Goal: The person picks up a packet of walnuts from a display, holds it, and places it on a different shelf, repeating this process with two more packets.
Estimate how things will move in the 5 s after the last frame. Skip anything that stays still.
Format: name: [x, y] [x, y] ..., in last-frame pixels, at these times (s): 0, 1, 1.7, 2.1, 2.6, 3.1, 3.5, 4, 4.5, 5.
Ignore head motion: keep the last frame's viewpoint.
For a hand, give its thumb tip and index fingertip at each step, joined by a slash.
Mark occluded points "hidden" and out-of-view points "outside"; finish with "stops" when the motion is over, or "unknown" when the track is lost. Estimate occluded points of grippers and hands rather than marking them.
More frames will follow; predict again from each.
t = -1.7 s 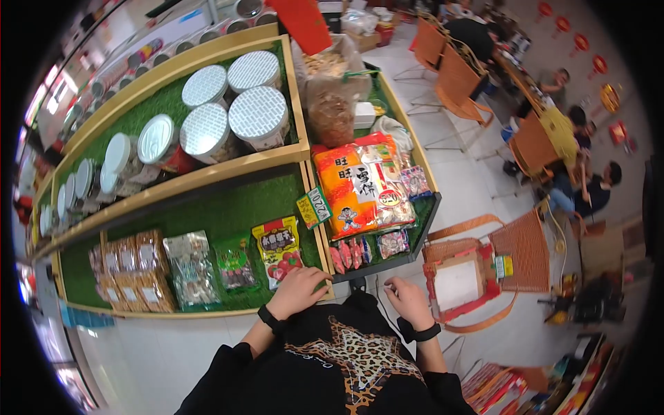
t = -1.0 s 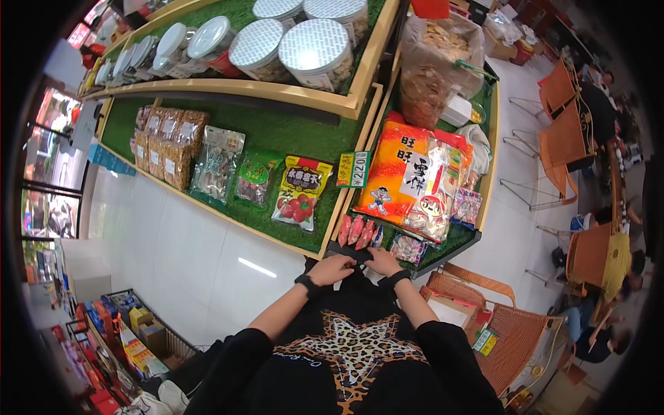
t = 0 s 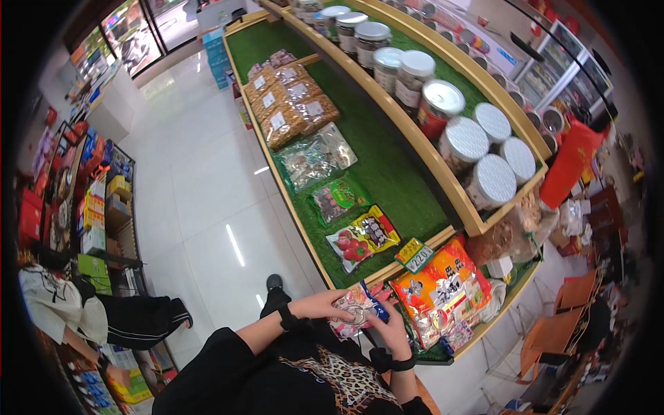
pink and blue walnut packet: [357, 310] [174, 233] [172, 153] [189, 137] [178, 102] [160, 96] [171, 77] [201, 45] [235, 35] [251, 41]
left hand: [353, 317]/[359, 304] [167, 236]/[179, 237] [159, 148]/[166, 151] [179, 129]/[182, 136] [169, 98]/[172, 101] [155, 101]/[160, 101] [166, 84]/[169, 84] [195, 49]/[197, 50] [227, 38]/[233, 38] [245, 43]/[252, 43]
right hand: [370, 314]/[372, 306] [173, 238]/[185, 224] [173, 162]/[184, 166] [189, 141]/[199, 147] [178, 107]/[187, 113] [159, 95]/[166, 101] [170, 77]/[178, 82] [200, 49]/[208, 53] [232, 38]/[234, 42] [244, 41]/[249, 48]

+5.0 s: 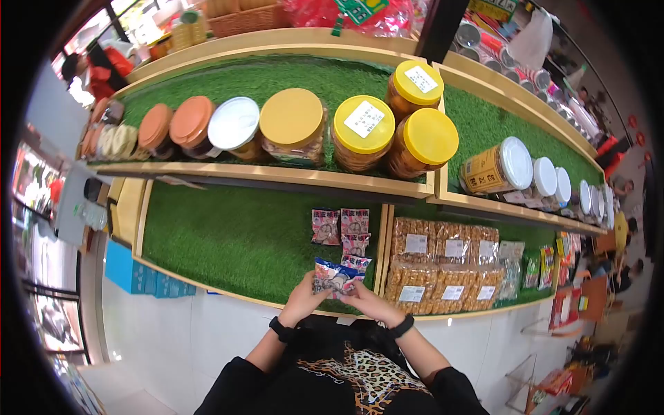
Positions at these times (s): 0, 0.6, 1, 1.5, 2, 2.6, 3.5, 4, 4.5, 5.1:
pink and blue walnut packet: [336, 279] [323, 243] [323, 244] [326, 250] stops
left hand: [329, 292]/[318, 272] [323, 252]/[315, 240] [321, 257]/[312, 242] [388, 310]/[383, 282] [481, 385]/[495, 372] [537, 377]/[545, 371] [570, 333]/[575, 325] [581, 343]/[585, 336] [592, 316]/[594, 310] [597, 286]/[598, 280]
right hand: [339, 297]/[344, 289] [320, 251]/[326, 244] [365, 279]/[364, 273] [471, 382]/[467, 375] outside outside [564, 369]/[564, 368] [568, 375]/[569, 373] [583, 353]/[583, 352] [596, 312]/[596, 311]

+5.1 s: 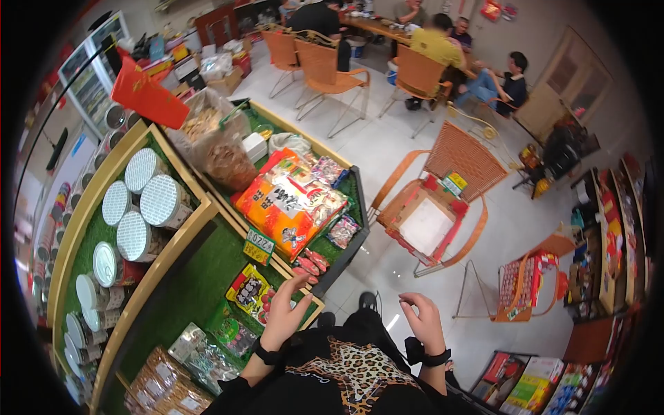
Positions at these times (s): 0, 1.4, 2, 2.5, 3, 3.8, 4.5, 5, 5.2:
pink and blue walnut packet: [342, 231] [344, 236] [334, 254] outside outside outside hidden hidden hidden
left hand: [311, 297]/[306, 277] [338, 242]/[335, 244] [328, 265]/[326, 266] outside outside outside unknown
right hand: [403, 305]/[404, 298] [348, 226]/[347, 229] [334, 241]/[327, 239] outside/[324, 409] outside outside outside unknown

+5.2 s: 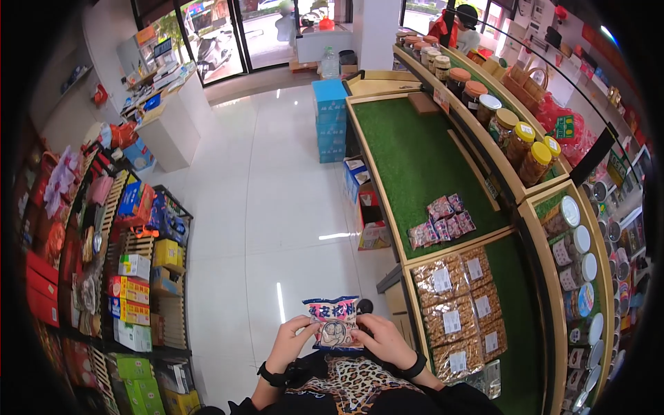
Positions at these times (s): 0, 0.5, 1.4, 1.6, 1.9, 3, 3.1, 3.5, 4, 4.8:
pink and blue walnut packet: [332, 323] [397, 229] [442, 191] [433, 195] [434, 203] [432, 211] [432, 211] [432, 211] [432, 211] hidden
left hand: [317, 326]/[318, 327] [385, 231]/[382, 227] [434, 184]/[436, 184] [428, 189]/[430, 188] [427, 203]/[430, 199] [443, 233]/[453, 232] [442, 254]/[453, 254] [384, 351]/[390, 363] [377, 407]/[375, 414] outside
right hand: [351, 332]/[359, 326] [411, 236]/[415, 235] [442, 199]/[445, 204] [433, 202]/[437, 207] [434, 203]/[436, 209] [419, 310]/[422, 315] [401, 329]/[405, 335] [310, 385]/[314, 391] [305, 414]/outside outside

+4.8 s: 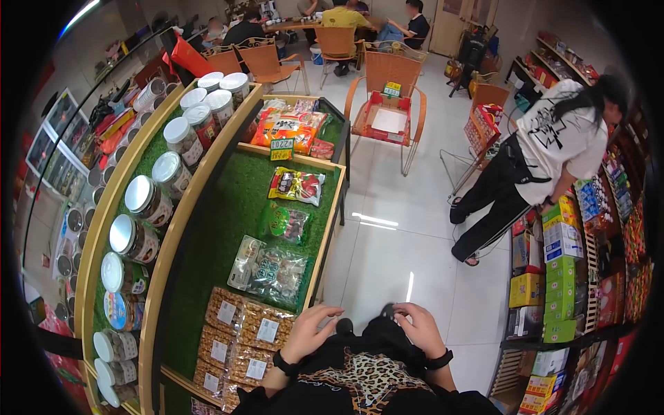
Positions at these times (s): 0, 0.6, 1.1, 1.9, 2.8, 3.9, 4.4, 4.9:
left hand: [336, 321]/[340, 312] [394, 225]/[396, 218] [426, 191]/[426, 187] [382, 112]/[382, 108] [371, 77]/[369, 76] [331, 78]/[327, 79] [310, 95]/[310, 99] [311, 108]/[309, 117]
right hand: [399, 315]/[398, 307] [444, 215]/[441, 210] [461, 203]/[458, 199] [431, 120]/[429, 118] [400, 80]/[397, 79] [353, 69]/[350, 69] [319, 92]/[317, 94] [313, 110]/[311, 110]

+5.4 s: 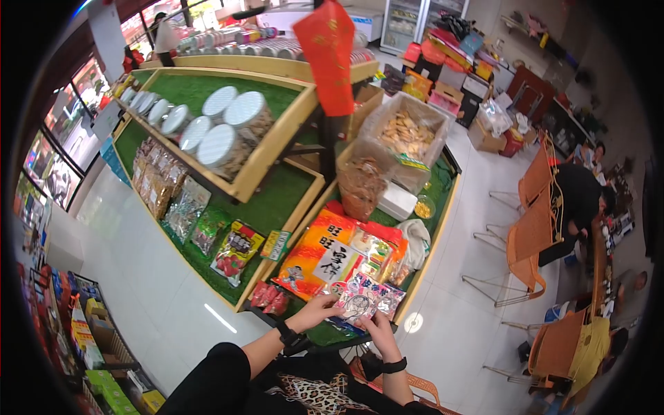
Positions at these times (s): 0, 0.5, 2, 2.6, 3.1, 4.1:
pink and white walnut packet: [359, 300] [195, 339] [104, 278] [88, 254] [75, 259] [78, 208]
left hand: [342, 309]/[342, 306] [179, 350]/[181, 336] [99, 279]/[106, 281] [85, 269]/[91, 269] [71, 271]/[75, 268] [75, 213]/[77, 213]
right hand: [359, 318]/[361, 309] [198, 356]/[198, 337] [100, 291]/[106, 285] [83, 265]/[87, 263] [71, 271]/[76, 267] [74, 211]/[79, 210]

